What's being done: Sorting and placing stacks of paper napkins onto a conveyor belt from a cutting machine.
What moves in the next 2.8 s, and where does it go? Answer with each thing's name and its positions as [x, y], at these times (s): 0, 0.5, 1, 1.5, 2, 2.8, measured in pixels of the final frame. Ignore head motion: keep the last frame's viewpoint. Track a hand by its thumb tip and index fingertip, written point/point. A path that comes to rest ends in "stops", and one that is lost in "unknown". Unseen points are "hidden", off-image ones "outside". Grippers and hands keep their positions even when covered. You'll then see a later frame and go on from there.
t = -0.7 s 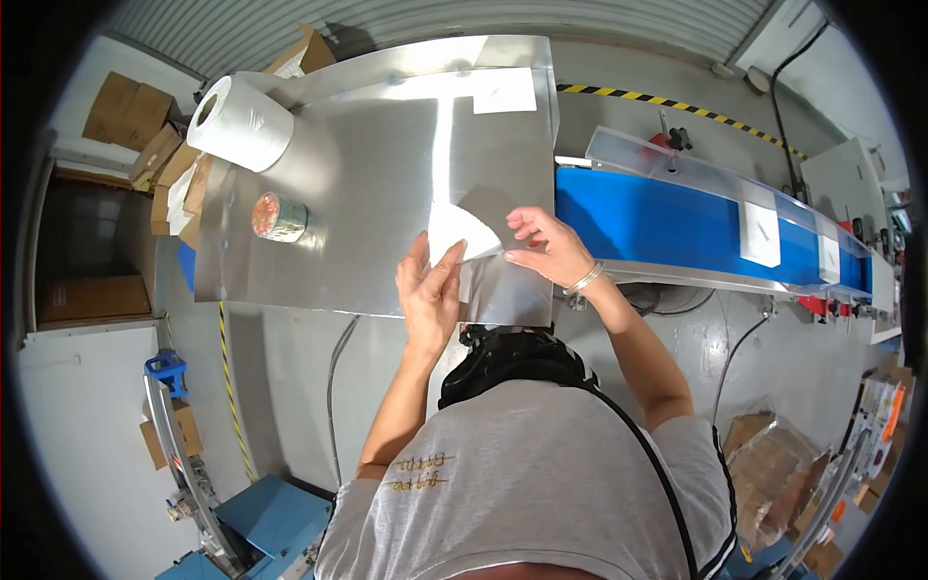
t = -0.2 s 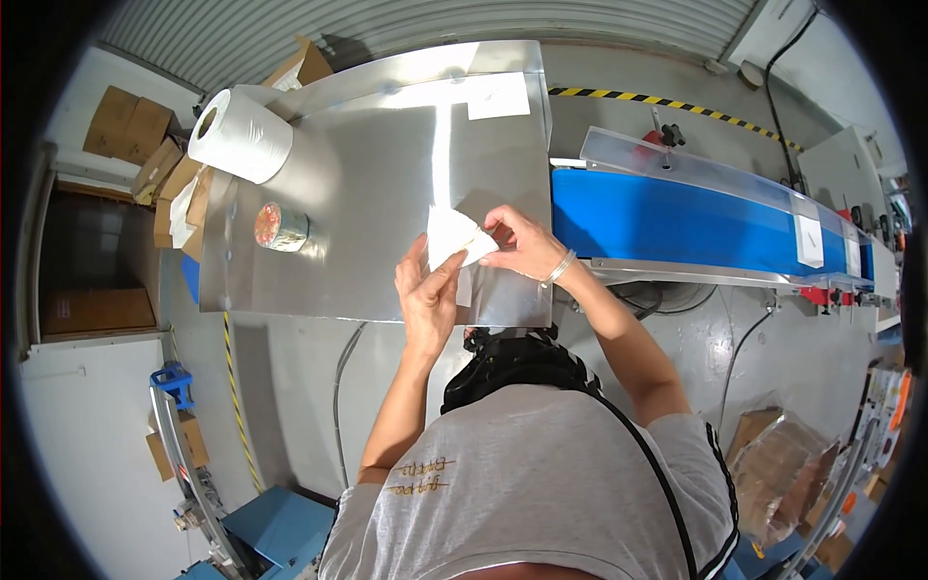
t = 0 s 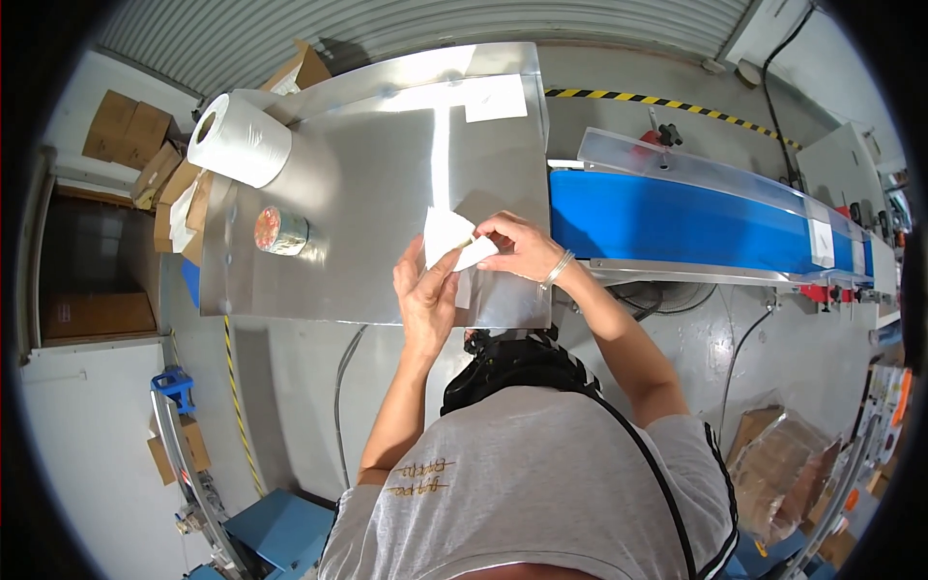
white paper napkin stack: [477, 252] [488, 255] [666, 206] [693, 211] stops
white paper napkin stack: hidden [453, 230] [454, 238] [505, 237] [691, 212] [691, 212]
white paper napkin stack: [445, 232] [438, 225] [433, 225] [427, 226] [519, 241] [698, 211]
left hand: [453, 277]/[460, 255] [450, 270]/[445, 243] [439, 267]/[442, 248] [420, 257]/[401, 240] [485, 258]/[488, 239] [529, 270]/[529, 256]
right hand: [484, 266]/[481, 233] [507, 251]/[508, 227] [602, 219]/[616, 185] [516, 218]/[520, 208] [574, 261]/[580, 197] [702, 232]/[727, 229]

